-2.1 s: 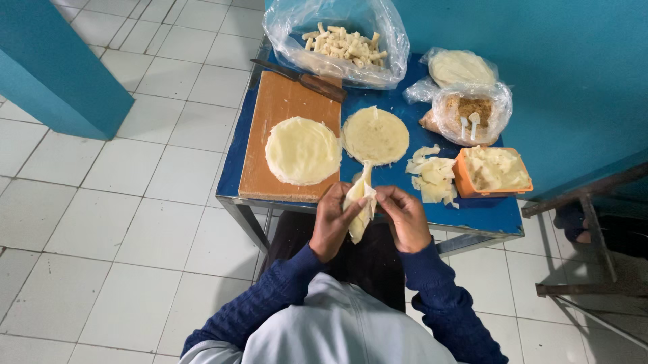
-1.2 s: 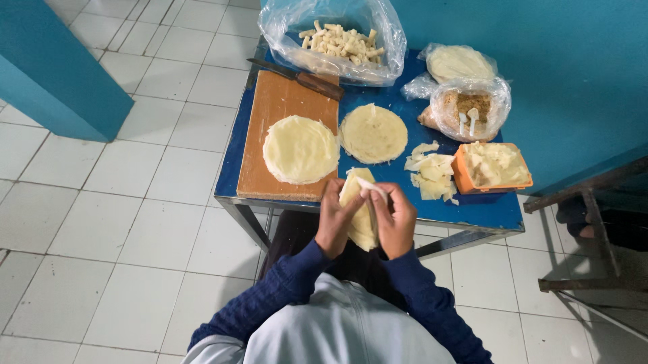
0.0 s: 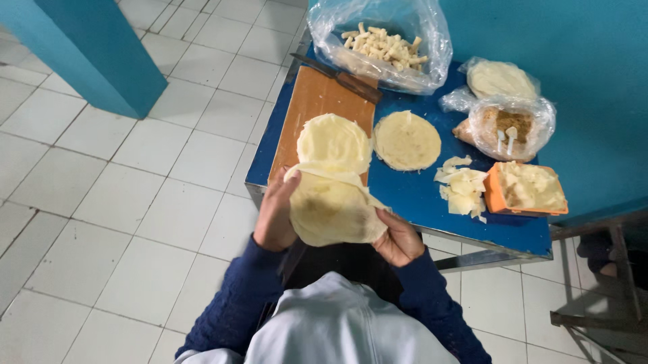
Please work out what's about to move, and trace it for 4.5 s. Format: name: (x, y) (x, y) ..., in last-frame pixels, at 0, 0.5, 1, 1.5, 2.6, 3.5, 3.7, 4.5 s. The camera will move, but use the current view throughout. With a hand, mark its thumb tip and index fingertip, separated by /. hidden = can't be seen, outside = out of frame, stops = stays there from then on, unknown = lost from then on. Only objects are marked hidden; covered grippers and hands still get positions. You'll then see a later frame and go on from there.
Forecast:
thin bunch of round pastry wrappers: (329, 204) (247, 169) (224, 159) (347, 153) (379, 189) (241, 166) (234, 166) (331, 173)
round pale pastry wrapper: (356, 222) (408, 174) (332, 145) (330, 145) (330, 145) (330, 145) hidden hidden
round pale pastry wrapper: hidden hidden hidden hidden (413, 208) (386, 115) (329, 145) (340, 139)
left hand: (295, 175)/(306, 171) (215, 166)/(234, 149) (201, 166)/(211, 144) (320, 159)/(339, 138) (359, 181)/(380, 174) (205, 175)/(219, 148) (197, 178)/(209, 152) (291, 165)/(318, 144)
right hand: (381, 208)/(364, 198) (427, 169)/(421, 166) (338, 175)/(322, 151) (344, 187)/(353, 169) (409, 193)/(400, 181) (378, 133)/(373, 122) (337, 168)/(324, 153) (359, 168)/(352, 152)

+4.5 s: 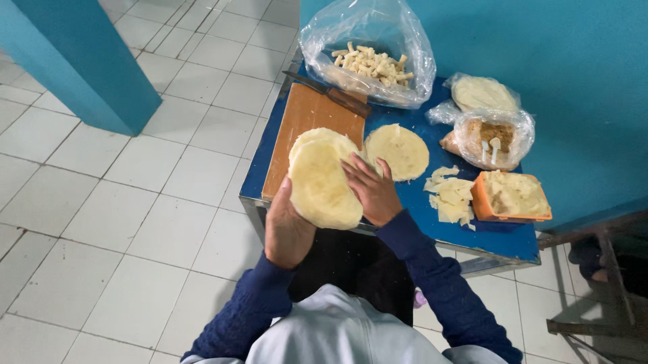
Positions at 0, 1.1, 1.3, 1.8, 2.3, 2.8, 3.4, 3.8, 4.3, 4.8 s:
thin bunch of round pastry wrappers: (324, 185) (389, 214) (388, 214) (390, 215) (389, 216) (390, 218) (390, 208) (408, 183) stops
round pale pastry wrapper: hidden hidden hidden hidden hidden hidden hidden (349, 179) (350, 172) (393, 201)
left hand: (285, 178)/(311, 157) (385, 213)/(384, 212) (383, 212)/(383, 214) (381, 214)/(388, 213) (374, 210)/(374, 211) (375, 203)/(373, 196) (375, 206)/(368, 208) (317, 173)/(328, 160) (325, 164)/(339, 147) (395, 198)/(381, 164)
right hand: (351, 180)/(344, 164) (397, 219)/(395, 219) (386, 222)/(394, 217) (398, 219)/(394, 219) (411, 217)/(408, 217) (410, 218)/(405, 217) (407, 205)/(397, 191) (437, 182)/(432, 169) (365, 218)/(381, 183) (415, 193)/(408, 188)

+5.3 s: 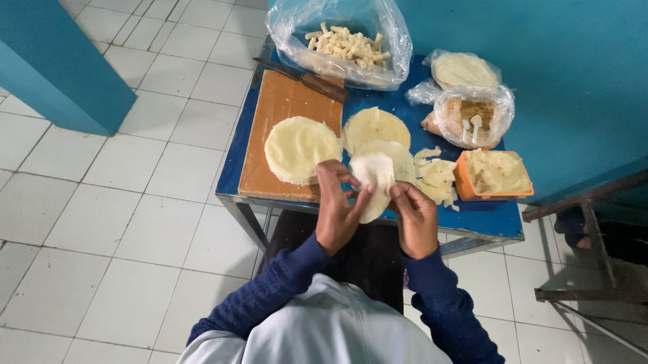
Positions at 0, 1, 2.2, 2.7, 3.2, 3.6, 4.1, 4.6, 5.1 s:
round pale pastry wrapper: (372, 185) (351, 206) (347, 215) (359, 213) (353, 218) (360, 208) (373, 194) (303, 146) (304, 150)
round pale pastry wrapper: hidden hidden hidden hidden hidden hidden (281, 189) (211, 177) (226, 168)
left hand: (373, 185)/(348, 171) (342, 200)/(345, 196) (325, 190)/(332, 194) (349, 194)/(341, 192) (335, 190)/(344, 187) (346, 180)/(343, 186) (249, 158)/(265, 156) (183, 158)/(189, 151) (203, 148)/(204, 139)
right hand: (396, 189)/(387, 189) (365, 204)/(363, 197) (363, 201)/(365, 196) (373, 203)/(373, 197) (363, 204)/(357, 194) (384, 193)/(367, 184) (400, 181)/(376, 174) (313, 167)/(292, 146) (337, 138)/(336, 135)

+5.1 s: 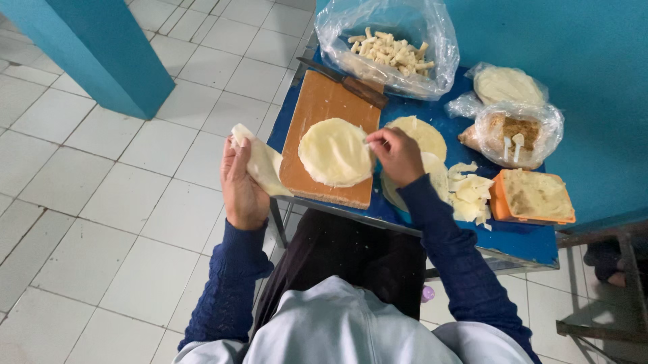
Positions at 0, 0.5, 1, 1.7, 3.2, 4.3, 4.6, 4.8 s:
thin bunch of round pastry wrappers: (429, 180) (429, 180) (429, 180) (429, 180) (415, 182) (407, 207) (404, 208) (402, 215)
round pale pastry wrapper: (261, 163) (292, 147) (302, 144) (340, 152) stops
left hand: (241, 141)/(243, 133) (282, 125)/(288, 119) (293, 127)/(300, 117) (327, 128)/(326, 123) (358, 164)/(349, 125) (397, 207)/(397, 203) (384, 213)/(387, 205) (388, 205)/(386, 205)
right hand: (370, 143)/(368, 140) (361, 149)/(370, 142) (368, 141)/(372, 140) (353, 134)/(361, 132) (423, 167)/(431, 155) (405, 211)/(410, 203) (412, 206)/(408, 208) (406, 215)/(401, 216)

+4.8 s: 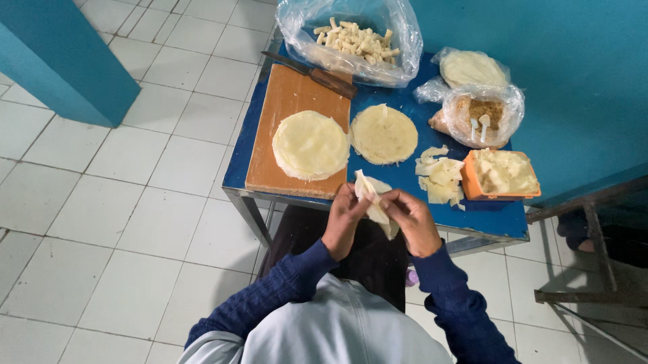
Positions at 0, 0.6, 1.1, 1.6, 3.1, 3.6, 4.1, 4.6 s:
thin bunch of round pastry wrappers: (376, 202) (377, 210) (378, 212) (377, 211) (382, 212) (374, 218) (376, 214) (372, 204)
left hand: (366, 195)/(365, 195) (378, 207)/(373, 208) (371, 207)/(373, 207) (370, 211)/(371, 213) (367, 200)/(359, 212) (363, 210)/(370, 199) (382, 203)/(369, 196) (370, 197)/(360, 195)
right hand: (385, 203)/(381, 204) (381, 206)/(378, 210) (384, 210)/(380, 210) (380, 215)/(381, 214) (398, 197)/(400, 199) (377, 205)/(383, 198) (387, 201)/(388, 200) (382, 194)/(384, 186)

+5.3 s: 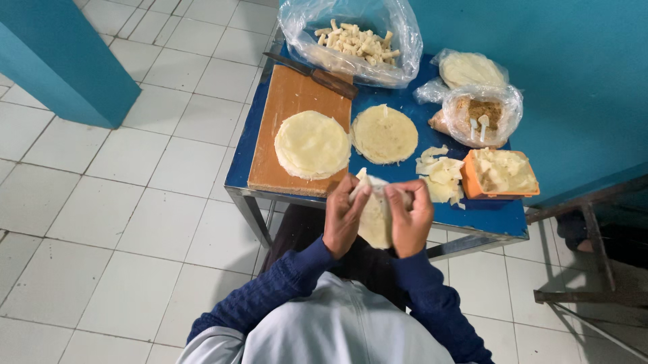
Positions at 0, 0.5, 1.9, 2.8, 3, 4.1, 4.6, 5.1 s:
thin bunch of round pastry wrappers: (376, 212) (370, 205) (339, 169) (338, 173) (338, 176) (346, 171) (347, 172) (372, 160)
left hand: (369, 187)/(363, 193) (360, 190)/(354, 196) (318, 158)/(324, 153) (324, 154)/(320, 154) (327, 154)/(324, 153) (336, 153)/(331, 156) (317, 141)/(327, 152) (352, 161)/(364, 144)
right hand: (391, 187)/(396, 191) (370, 183)/(382, 179) (354, 148)/(363, 153) (359, 152)/(348, 147) (334, 157)/(345, 151) (353, 145)/(353, 147) (371, 137)/(367, 139) (388, 120)/(380, 123)

